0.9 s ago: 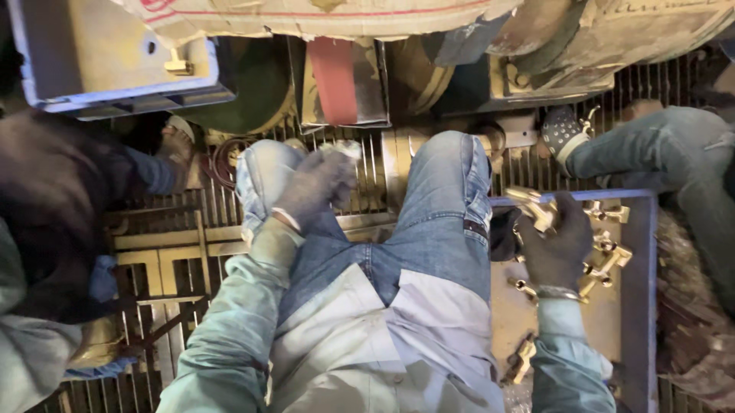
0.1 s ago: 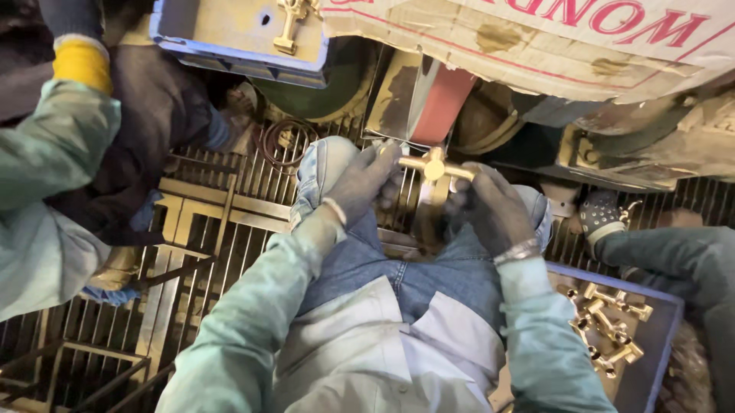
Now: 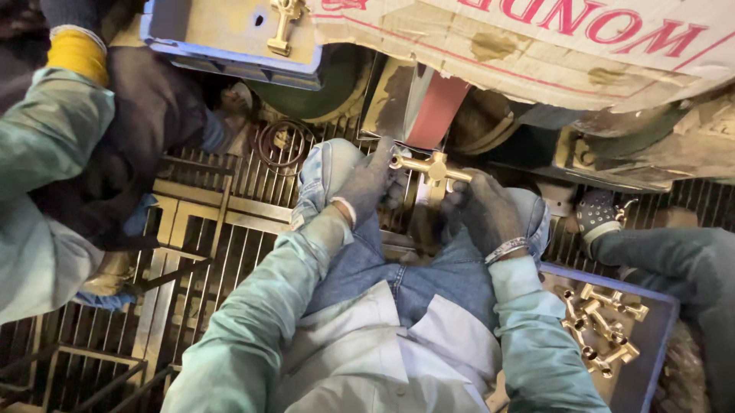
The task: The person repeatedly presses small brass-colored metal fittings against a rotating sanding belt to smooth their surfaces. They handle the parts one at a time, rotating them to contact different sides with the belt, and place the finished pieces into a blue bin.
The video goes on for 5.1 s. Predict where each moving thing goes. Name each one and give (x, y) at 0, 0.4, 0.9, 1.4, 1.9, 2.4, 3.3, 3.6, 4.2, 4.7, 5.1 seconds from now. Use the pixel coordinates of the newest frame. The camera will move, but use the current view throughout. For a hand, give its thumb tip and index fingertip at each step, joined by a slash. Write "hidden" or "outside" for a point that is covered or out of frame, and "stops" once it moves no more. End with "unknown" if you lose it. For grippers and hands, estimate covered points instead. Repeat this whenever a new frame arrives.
brass cross-shaped fitting: (436, 171) (432, 163) (436, 168) (438, 169) (405, 167) (403, 157) (399, 160) (426, 172) (427, 163) stops
left hand: (392, 139)/(401, 166) (387, 134)/(401, 150) (403, 139)/(421, 153) (435, 131)/(461, 134) (363, 158)/(369, 163) (367, 151)/(369, 156) (387, 164)/(370, 164) (377, 152)/(390, 162) (390, 129)/(404, 145) (383, 128)/(397, 147) (384, 123)/(401, 147)
right hand: (481, 178)/(466, 169) (475, 171)/(463, 166) (454, 178)/(464, 174) (426, 163)/(449, 162) (455, 169)/(442, 163) (449, 154)/(430, 152) (391, 180)/(391, 176) (466, 176)/(453, 170) (463, 164)/(455, 162) (468, 152)/(457, 156) (450, 168)/(446, 145)

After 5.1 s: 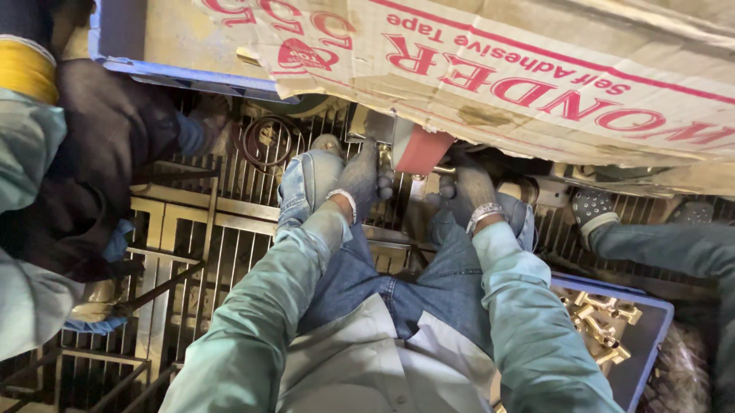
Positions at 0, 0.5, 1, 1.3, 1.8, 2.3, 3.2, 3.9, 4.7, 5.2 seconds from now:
brass cross-shaped fitting: (419, 173) (427, 177) (443, 226) (394, 191) (391, 171) (384, 164) (405, 211) (425, 188) (421, 177) (426, 173)
left hand: (372, 132)/(391, 155) (385, 150)/(390, 155) (402, 260)/(384, 208) (350, 184)/(352, 177) (356, 167)/(354, 156) (349, 144)/(350, 158) (365, 196)/(381, 191) (382, 149)/(400, 168) (376, 139)/(388, 157) (381, 143)/(394, 151)
right hand: (443, 176)/(439, 152) (466, 164)/(452, 169) (490, 221)/(475, 197) (450, 178)/(421, 185) (430, 150)/(406, 162) (428, 158)/(417, 166) (409, 253)/(425, 210) (468, 192)/(460, 182) (454, 177)/(457, 163) (467, 153)/(455, 156)

